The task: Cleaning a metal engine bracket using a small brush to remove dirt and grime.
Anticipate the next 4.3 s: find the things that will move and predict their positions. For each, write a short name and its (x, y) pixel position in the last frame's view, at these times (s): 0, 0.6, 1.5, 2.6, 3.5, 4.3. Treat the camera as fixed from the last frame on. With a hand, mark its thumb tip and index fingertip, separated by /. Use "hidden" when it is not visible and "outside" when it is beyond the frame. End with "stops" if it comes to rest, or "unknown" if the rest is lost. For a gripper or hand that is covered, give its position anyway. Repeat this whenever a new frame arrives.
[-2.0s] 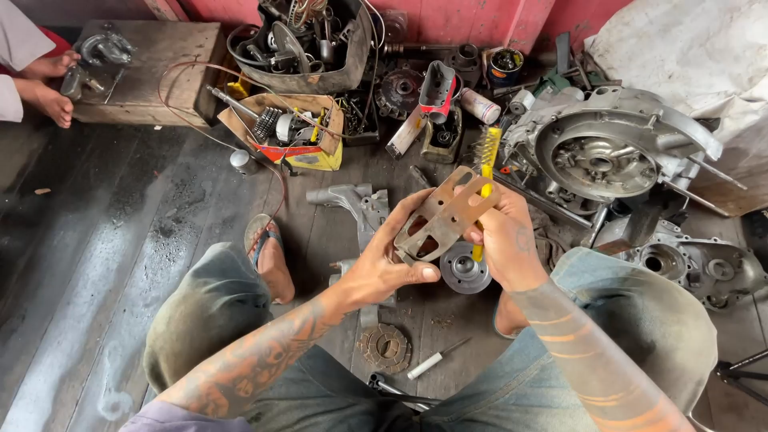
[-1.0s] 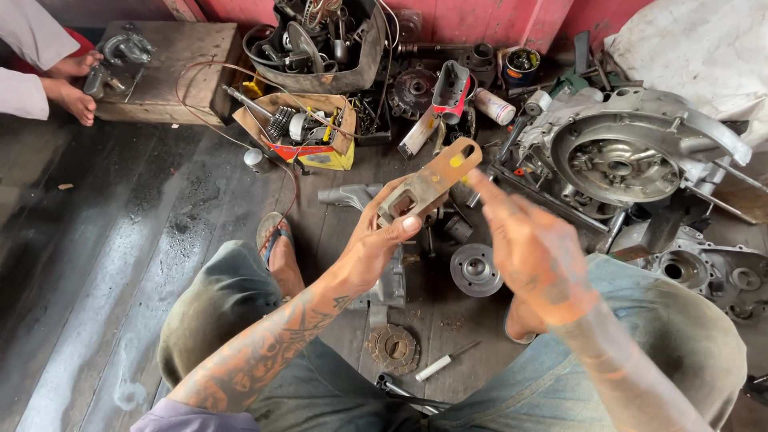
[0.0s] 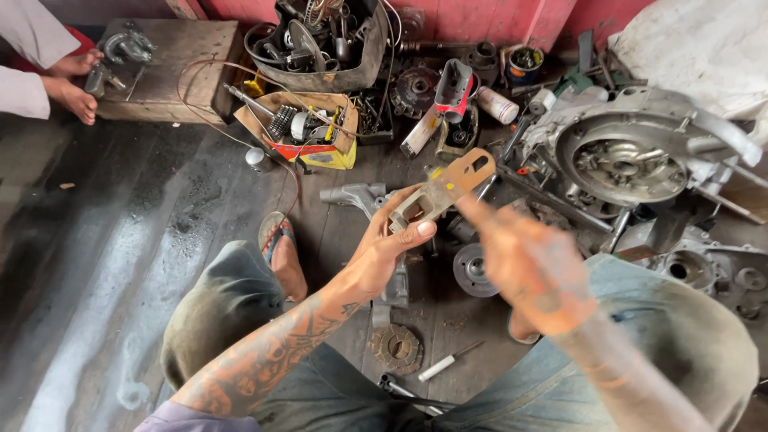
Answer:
yellow wire brush: (468, 204) (493, 193) (474, 192) (490, 183) (562, 181) (510, 197)
left hand: (426, 227)/(432, 191) (424, 228)/(431, 182) (418, 219)/(426, 183) (420, 225)/(425, 190) (417, 205)/(435, 189) (430, 218)/(436, 203)
right hand: (491, 256)/(475, 216) (518, 304)/(488, 177) (507, 224)/(470, 201) (502, 293)/(474, 182) (540, 185)/(528, 174) (486, 191)/(478, 193)

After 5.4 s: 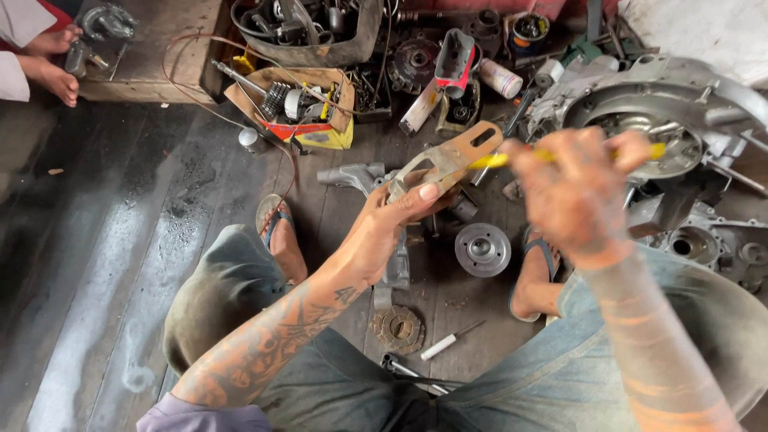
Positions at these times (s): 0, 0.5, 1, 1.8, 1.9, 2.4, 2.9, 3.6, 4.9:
rusty slotted metal bracket: (444, 162) (441, 164) (444, 167) (440, 163) (443, 161) (442, 160) (448, 166) (446, 165) (418, 164)
yellow wire brush: (558, 156) (532, 172) (515, 182) (520, 180) (562, 156) (561, 156) (543, 173) (530, 186) (635, 129)
left hand: (427, 194)/(446, 176) (426, 193)/(442, 176) (428, 195)/(444, 180) (424, 192)/(440, 172) (423, 193)/(439, 170) (424, 193)/(439, 172) (432, 198)/(443, 175) (428, 198)/(440, 172) (380, 207)/(426, 153)
right hand: (506, 155)/(492, 151) (499, 171)/(479, 161) (495, 179)/(475, 171) (495, 176)/(474, 165) (514, 154)/(497, 149) (513, 154)/(498, 149) (500, 164)/(480, 157) (505, 166)/(493, 164) (642, 140)/(620, 125)

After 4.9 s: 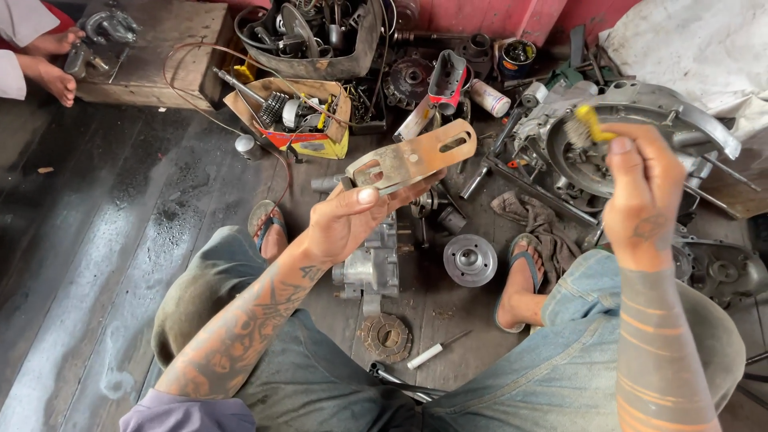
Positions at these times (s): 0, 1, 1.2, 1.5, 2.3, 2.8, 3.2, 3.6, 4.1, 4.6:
rusty slotted metal bracket: (408, 162) (435, 192) (438, 195) (437, 187) (441, 176) (440, 172) (443, 176) (480, 202) (448, 192) (446, 208)
yellow wire brush: (606, 136) (497, 188) (498, 194) (506, 188) (529, 198) (563, 165) (556, 157) (525, 170) (459, 204) (455, 233)
left hand: (371, 201)/(416, 153) (404, 203)/(438, 189) (408, 202)/(438, 186) (409, 198)/(429, 176) (411, 209)/(431, 160) (418, 211)/(442, 178) (434, 197)/(437, 199) (418, 208)/(419, 165) (459, 219)/(471, 221) (452, 222)/(453, 221)
right hand: (612, 145)/(593, 132) (478, 189)/(479, 183) (474, 192)/(474, 181) (477, 181)/(482, 177) (511, 203)/(524, 190) (513, 172)/(523, 168) (542, 167)/(533, 149) (479, 169)/(485, 165) (446, 164)/(458, 161) (429, 188)/(446, 182)

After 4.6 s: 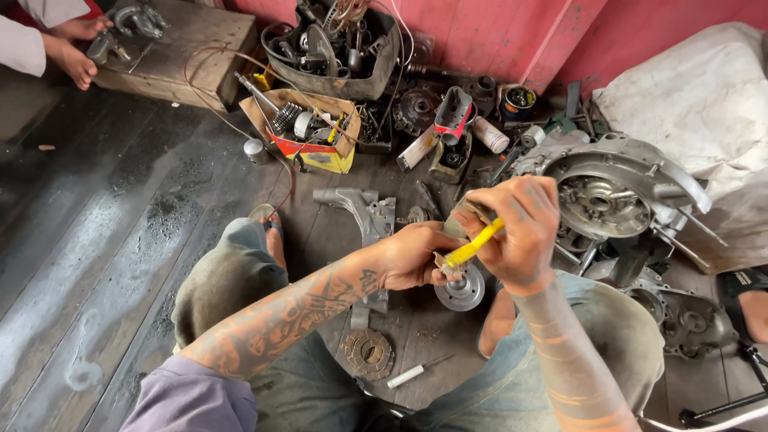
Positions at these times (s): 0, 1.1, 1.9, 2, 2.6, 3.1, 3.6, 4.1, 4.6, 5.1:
rusty slotted metal bracket: (461, 226) (527, 179) (476, 147) (477, 153) (440, 159) (456, 171) (462, 172) (464, 170) (473, 195) (485, 195)
yellow wire brush: (474, 245) (589, 129) (552, 124) (555, 121) (499, 183) (472, 188) (476, 192) (570, 163) (536, 158) (559, 155)
left hand: (460, 241)/(461, 241) (557, 201)/(535, 220) (442, 193)/(459, 193) (449, 199)/(464, 195) (424, 204)/(433, 195) (429, 217)/(444, 192) (439, 227)/(454, 208) (445, 220)/(467, 201) (460, 241)/(481, 231) (465, 238)/(478, 211)
right hand: (456, 202)/(470, 199) (577, 90)/(549, 105) (551, 82)/(517, 102) (542, 82)/(513, 108) (507, 181)/(507, 186) (474, 195)/(473, 186) (481, 194)/(488, 192) (557, 179)/(557, 169) (502, 164)/(511, 157) (518, 158)/(526, 165)

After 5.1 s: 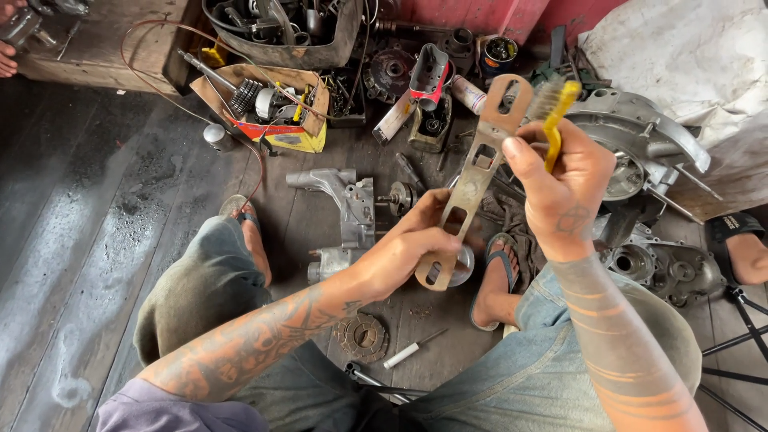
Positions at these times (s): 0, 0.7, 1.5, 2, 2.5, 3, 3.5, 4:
rusty slotted metal bracket: (472, 182) (478, 177) (491, 141) (476, 143) (436, 136) (437, 127) (439, 131) (443, 133)
yellow wire brush: (553, 132) (564, 130) (596, 143) (583, 148) (539, 140) (483, 132) (495, 120) (501, 118)
left hand: (453, 235)/(465, 198) (443, 193)/(480, 173) (444, 203)/(436, 157) (437, 190)/(414, 127) (396, 187)/(405, 142) (420, 169)/(414, 154) (425, 175)/(414, 165) (424, 177)/(415, 170)
right hand: (507, 139)/(516, 145) (525, 142)/(523, 150) (554, 143)/(558, 155) (545, 152)/(540, 149) (553, 165)/(555, 136) (500, 160)/(485, 140) (505, 154)/(486, 124) (503, 152)/(487, 127)

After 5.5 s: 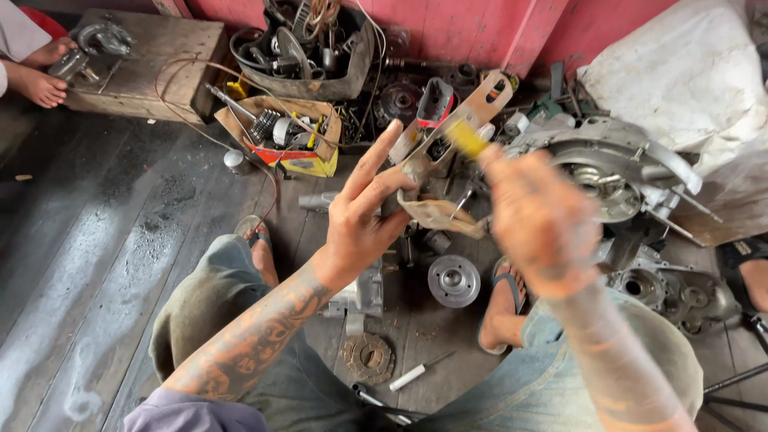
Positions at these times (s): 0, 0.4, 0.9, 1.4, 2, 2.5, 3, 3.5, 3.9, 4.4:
yellow wire brush: (480, 151) (448, 173) (441, 178) (432, 184) (471, 157) (450, 179) (442, 185) (445, 183) (483, 146) (476, 145)
left hand: (418, 192)/(412, 188) (420, 194)/(413, 188) (419, 193)/(415, 184) (418, 198)/(413, 189) (416, 201)/(409, 198) (415, 200)/(404, 201) (420, 201)/(398, 197) (426, 203)/(401, 196) (421, 201)/(403, 198) (428, 207)/(412, 205)
right hand: (492, 181)/(472, 164) (487, 187)/(464, 168) (478, 195)/(455, 171) (469, 201)/(447, 180) (486, 185)/(465, 173) (482, 192)/(454, 177) (479, 191)/(454, 176) (480, 192)/(454, 181) (503, 181)/(476, 158) (495, 180)/(466, 161)

